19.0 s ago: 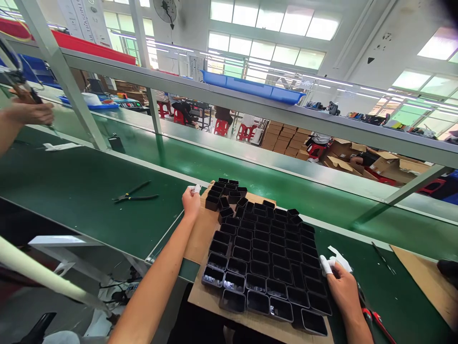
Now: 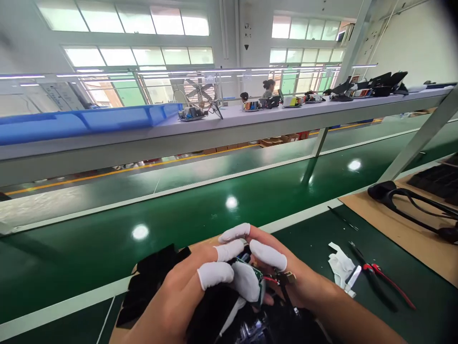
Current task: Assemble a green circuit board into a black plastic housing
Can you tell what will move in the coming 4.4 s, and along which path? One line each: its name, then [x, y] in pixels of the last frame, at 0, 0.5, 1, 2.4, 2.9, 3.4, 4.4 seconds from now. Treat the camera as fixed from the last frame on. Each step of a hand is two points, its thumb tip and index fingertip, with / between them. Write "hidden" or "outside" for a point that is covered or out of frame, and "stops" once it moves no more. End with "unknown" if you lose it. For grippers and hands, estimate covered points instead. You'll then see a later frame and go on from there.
green circuit board with white pad and wired black plug cover: [248, 280] [248, 247] [252, 280] [241, 283] [236, 283] [216, 247] [235, 251]
black plastic housing: [213, 308] [218, 281] [221, 281] [225, 282] [228, 284] [218, 293] [235, 258]
left hand: [232, 291]/[242, 281] [241, 273]/[228, 252] [237, 281]/[228, 249] [235, 277]/[236, 261] [258, 292]/[249, 253] [196, 251]/[220, 233] [235, 269]/[225, 234]
right hand: [248, 242]/[224, 245] [254, 283]/[251, 226] outside/[259, 246] outside/[240, 267] [234, 342]/[237, 252] [236, 298]/[225, 250] [247, 254]/[241, 229]

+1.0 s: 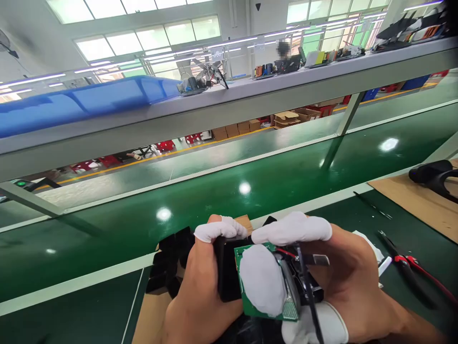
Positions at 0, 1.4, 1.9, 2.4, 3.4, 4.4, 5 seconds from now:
green circuit board with white pad and wired black plug cover: [265, 281] [252, 279] [246, 276] [225, 235] [245, 241] [243, 228] [260, 248]
black plastic housing: [230, 269] [235, 271] [238, 273] [227, 282] [245, 248] [251, 246] [250, 265]
left hand: [249, 269]/[237, 238] [246, 265]/[247, 251] [271, 282]/[261, 243] [201, 240]/[230, 219] [246, 261]/[235, 222] [243, 256]/[246, 230] [268, 257]/[257, 240]
right hand: outside/[274, 242] outside/[250, 266] [245, 335]/[247, 244] [247, 287]/[233, 241] [259, 245]/[252, 216] [270, 248]/[268, 204] [249, 266]/[258, 240]

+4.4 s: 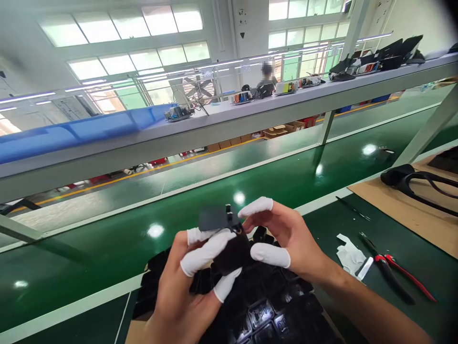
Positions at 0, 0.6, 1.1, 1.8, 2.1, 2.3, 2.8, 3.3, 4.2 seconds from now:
green circuit board with white pad and wired black plug cover: [223, 239] [241, 257] [241, 265] [270, 252] [265, 247] [262, 244] [261, 257] [260, 276] [251, 283]
black plastic housing: [230, 255] [234, 275] [227, 274] [222, 269] [220, 268] [224, 266] [227, 271] [230, 279] [227, 282]
left hand: [226, 267]/[224, 240] [250, 265]/[239, 250] [244, 267]/[238, 257] [228, 261]/[223, 239] [239, 268]/[222, 242] [226, 230]/[219, 243] unknown
right hand: [247, 255]/[245, 215] [229, 275]/[236, 249] [243, 269]/[249, 238] [281, 282]/[288, 192] [277, 271]/[276, 197] [269, 266]/[273, 193] [264, 314]/[273, 199] outside/[280, 221] [257, 336]/[264, 235]

